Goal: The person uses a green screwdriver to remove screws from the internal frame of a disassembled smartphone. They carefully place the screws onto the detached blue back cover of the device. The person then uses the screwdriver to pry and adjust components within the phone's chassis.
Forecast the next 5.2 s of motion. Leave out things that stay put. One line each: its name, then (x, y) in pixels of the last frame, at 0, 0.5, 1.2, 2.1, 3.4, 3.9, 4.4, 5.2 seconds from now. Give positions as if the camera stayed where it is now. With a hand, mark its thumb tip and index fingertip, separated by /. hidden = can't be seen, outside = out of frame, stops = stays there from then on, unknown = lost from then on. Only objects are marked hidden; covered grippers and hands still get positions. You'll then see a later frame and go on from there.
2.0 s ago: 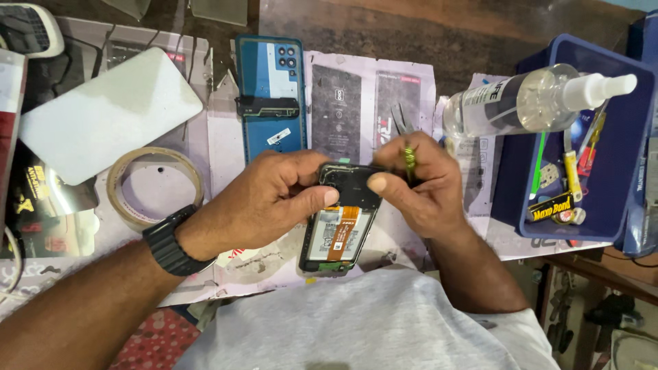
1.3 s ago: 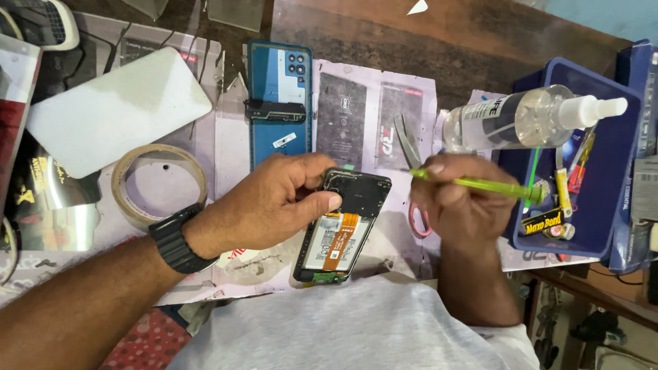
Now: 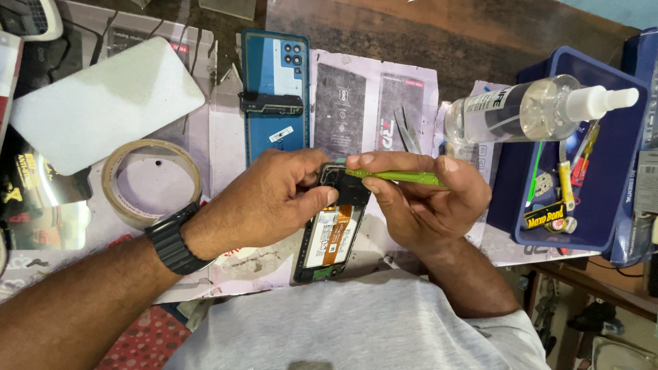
green precision screwdriver: (403, 177) (381, 201) (376, 196) (372, 199) (376, 183) (369, 184) stops
left hand: (333, 196)/(332, 191) (330, 196)/(322, 196) (329, 199)/(312, 197) (330, 202)/(312, 200) (335, 196)/(325, 195) (335, 196)/(322, 198) stops
right hand: (375, 187)/(443, 156) (364, 217)/(395, 199) (398, 215)/(398, 197) (374, 212)/(397, 204) (374, 192)/(381, 183) (370, 187)/(380, 179) (364, 192)/(374, 177) (357, 195)/(372, 172)

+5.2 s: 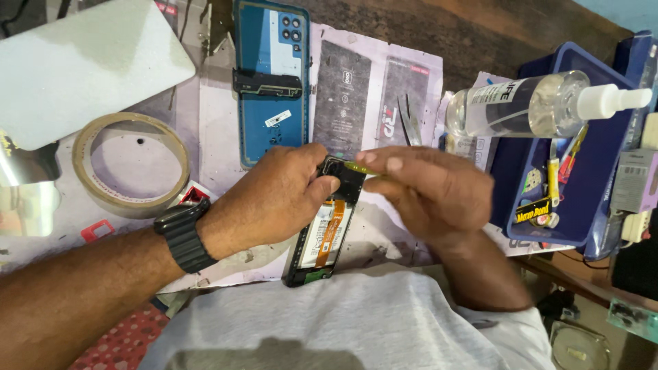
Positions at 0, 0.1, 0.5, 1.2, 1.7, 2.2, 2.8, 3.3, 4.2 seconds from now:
green precision screwdriver: (378, 173) (377, 165) (380, 167) (385, 169) (363, 166) hidden hidden hidden (358, 166)
right hand: (363, 185)/(384, 161) (372, 176)/(388, 161) (364, 170)/(374, 164) (372, 178)/(378, 159) (360, 175)/(379, 173) (366, 167)/(391, 170) (359, 181)/(372, 168) (363, 175)/(374, 169) (366, 171)/(376, 170)

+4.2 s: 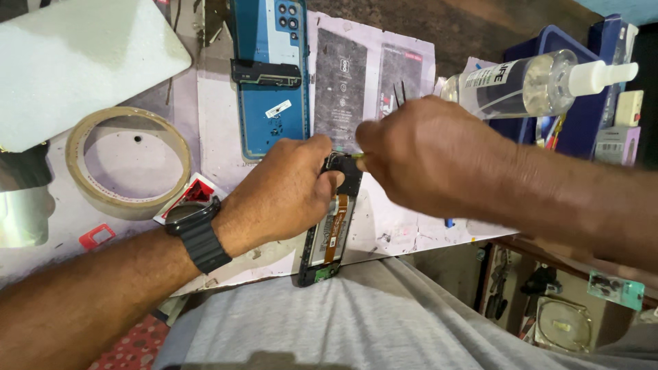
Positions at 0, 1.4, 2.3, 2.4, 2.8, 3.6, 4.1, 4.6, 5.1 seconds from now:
opened black smartphone chassis: (330, 219) (327, 217) (335, 208) (335, 208) (345, 200) (345, 193) (341, 195) (349, 193) (349, 192)
green precision screwdriver: (362, 156) hidden (415, 158) (403, 164) (406, 149) (404, 140) (394, 143) (410, 146) (409, 145)
left hand: (336, 177)/(319, 173) (337, 176)/(321, 172) (337, 176)/(331, 170) (340, 175)/(337, 169) (337, 177)/(336, 139) (325, 193)/(320, 142) (324, 195)/(322, 142) (324, 198)/(316, 131) (326, 201)/(330, 133)
right hand: (370, 160)/(380, 159) (384, 154)/(366, 146) (386, 178)/(383, 158) (375, 184)/(373, 159) (374, 173)/(374, 156) (386, 156)/(371, 139) (379, 156)/(367, 140) (389, 164)/(379, 141) (388, 164)/(379, 143)

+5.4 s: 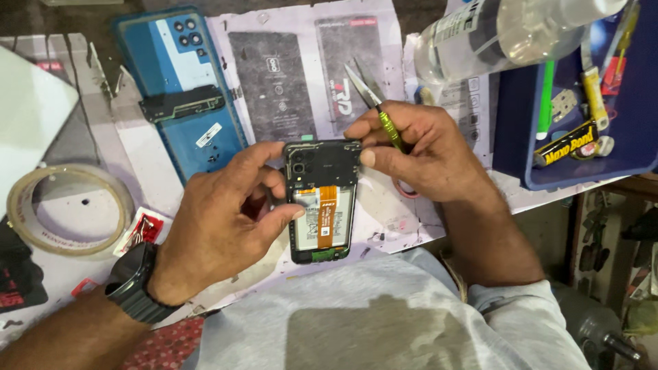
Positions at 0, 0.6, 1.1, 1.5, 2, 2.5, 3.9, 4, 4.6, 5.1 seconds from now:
opened black smartphone chassis: (322, 201) (315, 210) (314, 214) (313, 216) (325, 209) (331, 203) (328, 207) (327, 210) (339, 275) (357, 282)
green precision screwdriver: (391, 129) (390, 130) (391, 133) (391, 131) (391, 133) (387, 125) (394, 133) (392, 128) (386, 128) (384, 115)
left hand: (297, 212)/(282, 144) (296, 213)/(282, 149) (293, 213)/(282, 150) (296, 211)/(282, 148) (293, 207)/(277, 141) (293, 204)/(275, 136) (297, 212)/(281, 145) (298, 208)/(280, 143) (297, 231)/(283, 218) (233, 229)/(207, 213)
right hand: (367, 158)/(355, 133) (364, 156)/(354, 133) (363, 160)/(354, 135) (365, 157)/(355, 134) (365, 159)/(352, 135) (368, 146)/(350, 134) (366, 163)/(357, 140) (361, 158)/(354, 137) (364, 153)/(359, 140) (376, 141)/(377, 122)

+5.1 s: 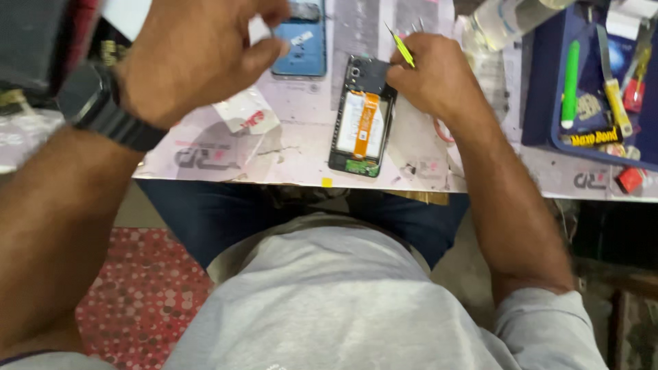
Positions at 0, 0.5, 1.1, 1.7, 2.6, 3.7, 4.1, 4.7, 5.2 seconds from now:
opened black smartphone chassis: (363, 116) (338, 117) stops
green precision screwdriver: (404, 51) (391, 90) (392, 118) (402, 102) (401, 133) (413, 134) (419, 135) stops
black plastic phone speaker cover: (301, 11) (301, 11) (281, 18) (326, 90) (333, 152) (345, 148) (341, 166) (331, 168) (331, 166)
left hand: (280, 51)/(267, 30) (242, 90)/(245, 71) (262, 28)/(269, 18) (293, 97)/(301, 91) (314, 167)/(320, 152) (326, 149)/(329, 135) (293, 141)/(301, 119) (292, 165)/(301, 150) (311, 180)/(315, 163)
right hand: (395, 72)/(398, 63) (390, 101)/(393, 95) (384, 123)/(389, 112) (388, 111)/(393, 103) (397, 139)/(403, 125) (355, 164)/(358, 137) (354, 179)/(355, 157) (350, 185)/(348, 167) (349, 182)/(346, 168)

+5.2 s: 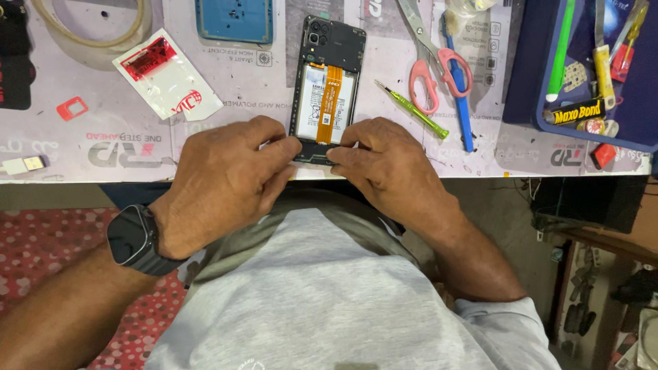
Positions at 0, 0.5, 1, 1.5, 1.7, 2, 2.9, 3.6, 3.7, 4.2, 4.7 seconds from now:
opened black smartphone chassis: (327, 90) (331, 94) (327, 100) (335, 90) (337, 81) (339, 77) (321, 89) (325, 86) (323, 89) (327, 93) (327, 93)
green precision screwdriver: (413, 110) (413, 110) (413, 110) (413, 110) (413, 110) (413, 110) (413, 110) (413, 110) (412, 112) (408, 121) (386, 156)
left hand: (290, 169)/(295, 150) (293, 168)/(292, 161) (291, 174)/(293, 167) (297, 172)/(297, 164) (300, 158)/(301, 127) (315, 147)/(313, 117) (302, 145)/(283, 102) (308, 156)/(306, 138) (307, 156)/(304, 140) (297, 104)/(288, 81) outside
right hand: (334, 171)/(332, 155) (348, 136)/(352, 115) (337, 71)/(352, 25) (333, 65)/(337, 28) (338, 49)/(343, 26) (347, 33)/outside (334, 149)/(334, 108) (350, 156)/(361, 87) (374, 145)/(378, 106) (417, 141)/(423, 127) (401, 175)/(398, 133)

